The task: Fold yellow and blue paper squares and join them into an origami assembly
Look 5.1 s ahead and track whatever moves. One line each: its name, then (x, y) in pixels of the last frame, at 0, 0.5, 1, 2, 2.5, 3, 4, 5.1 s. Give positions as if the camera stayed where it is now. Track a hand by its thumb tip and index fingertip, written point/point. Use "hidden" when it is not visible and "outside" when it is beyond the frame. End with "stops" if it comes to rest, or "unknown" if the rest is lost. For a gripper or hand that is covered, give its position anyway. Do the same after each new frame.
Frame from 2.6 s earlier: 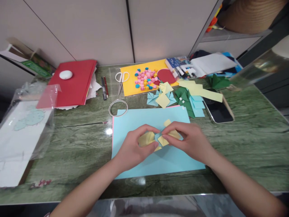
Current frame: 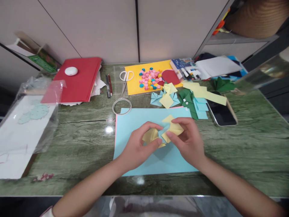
yellow and blue origami assembly: (163, 133) (164, 132) (165, 133) (160, 136) (159, 138) (160, 140) (159, 131) (160, 131)
left hand: (162, 139)/(162, 132) (163, 140)/(163, 132) (165, 143)/(159, 123) (163, 140)/(158, 141) (162, 139)/(159, 140) (162, 141)/(155, 144) (162, 136)/(154, 132) (155, 127)/(149, 135)
right hand: (168, 133)/(173, 125) (166, 136)/(172, 124) (167, 137)/(179, 120) (164, 138)/(170, 116) (163, 138)/(166, 116) (164, 140)/(167, 127) (163, 131)/(167, 117) (166, 129)/(166, 120)

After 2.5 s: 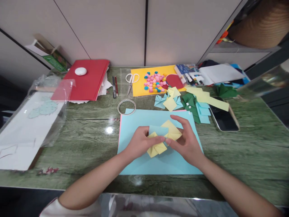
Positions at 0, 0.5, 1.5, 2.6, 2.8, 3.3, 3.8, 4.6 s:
yellow and blue origami assembly: (163, 138) (164, 140) (163, 132) (165, 131) (164, 131) (165, 133) (164, 131) (165, 129)
left hand: (167, 139)/(163, 140) (167, 141)/(159, 143) (167, 136)/(158, 133) (159, 128)/(153, 135) (159, 128)/(152, 136) (160, 128)/(152, 134) (162, 132)/(155, 131) (162, 133)/(156, 125)
right hand: (167, 138)/(170, 118) (168, 140)/(171, 127) (167, 131)/(171, 118) (170, 130)/(170, 121) (170, 132)/(170, 122) (169, 132)/(171, 119) (170, 129)/(172, 116) (171, 128)/(174, 114)

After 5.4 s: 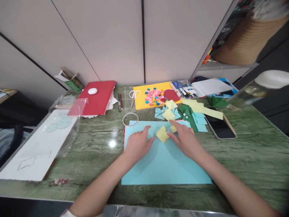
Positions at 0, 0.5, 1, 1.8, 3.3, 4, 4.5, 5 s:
yellow and blue origami assembly: (165, 132) (168, 122) (172, 123) (155, 145) stops
thin roll of tape: (131, 119) (131, 119) (131, 119) (157, 128) (153, 129) (153, 131) (153, 132) (154, 133)
right hand: (170, 133)/(170, 122) (175, 129)/(174, 120) (180, 124)/(180, 115) (170, 139)/(165, 126) (170, 143)/(163, 133) (169, 139)/(166, 138) (169, 139)/(166, 138) (169, 142)/(168, 144)

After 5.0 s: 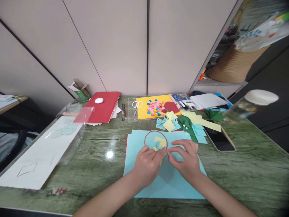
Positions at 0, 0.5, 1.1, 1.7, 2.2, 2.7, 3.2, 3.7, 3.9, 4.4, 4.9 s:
thin roll of tape: (156, 142) (148, 132) (139, 129) stops
folded blue paper unit: (160, 123) (160, 123) (159, 122) (161, 146) (172, 163) (172, 163) (173, 166) (164, 156) (163, 149) (162, 148) (157, 148)
left hand: (160, 154)/(166, 148) (149, 144)/(155, 139) (146, 139)/(150, 132) (156, 144)/(159, 142) (155, 144)/(157, 141) (164, 153)/(166, 152) (170, 167)/(170, 170) (165, 150)/(169, 154) (161, 145)/(163, 154) (160, 146)/(161, 151) (160, 148)/(164, 150)
right hand: (170, 151)/(170, 153) (176, 134)/(176, 127) (157, 121)/(155, 111) (161, 152)/(160, 130) (164, 144)/(166, 124) (177, 160)/(162, 140) (178, 171)/(160, 148) (166, 152)/(161, 133) (165, 157)/(162, 131) (168, 149)/(167, 127) (165, 153)/(164, 133)

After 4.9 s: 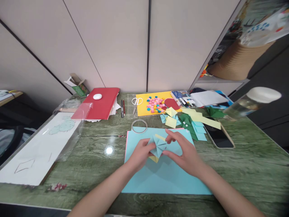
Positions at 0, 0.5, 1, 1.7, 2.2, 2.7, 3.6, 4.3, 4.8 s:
folded blue paper unit: (158, 146) (156, 145) (156, 143) (159, 145) (158, 148) (157, 147) (155, 148) (155, 148) (153, 150)
left hand: (160, 145)/(165, 147) (161, 143)/(160, 144) (159, 142)/(156, 132) (160, 144)/(162, 143) (161, 145)/(160, 147) (158, 145)/(159, 147) (157, 145)/(158, 148) (157, 146)/(158, 149) (158, 148)/(157, 146)
right hand: (166, 150)/(164, 130) (166, 144)/(164, 129) (166, 149)/(161, 141) (169, 147)/(167, 141) (166, 145)/(168, 132) (163, 145)/(161, 147) (164, 148)/(159, 148) (166, 148)/(157, 148) (170, 148)/(157, 146)

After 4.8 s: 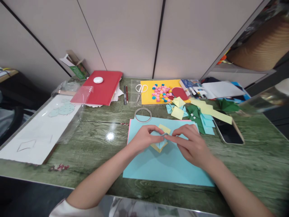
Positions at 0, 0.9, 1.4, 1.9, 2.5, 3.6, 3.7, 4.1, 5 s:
left hand: (165, 139)/(164, 136) (168, 140)/(165, 139) (170, 145)/(167, 142) (170, 140)/(168, 140) (168, 137)/(167, 140) (166, 139)/(167, 135) (166, 138)/(166, 135) (166, 136)/(164, 136) (166, 137)/(165, 138)
right hand: (179, 139)/(164, 137) (179, 138)/(166, 141) (182, 135)/(176, 132) (171, 140)/(172, 142) (171, 136)/(172, 141) (170, 138)/(171, 140) (170, 138)/(171, 140) (174, 138)/(173, 137) (172, 139)/(170, 139)

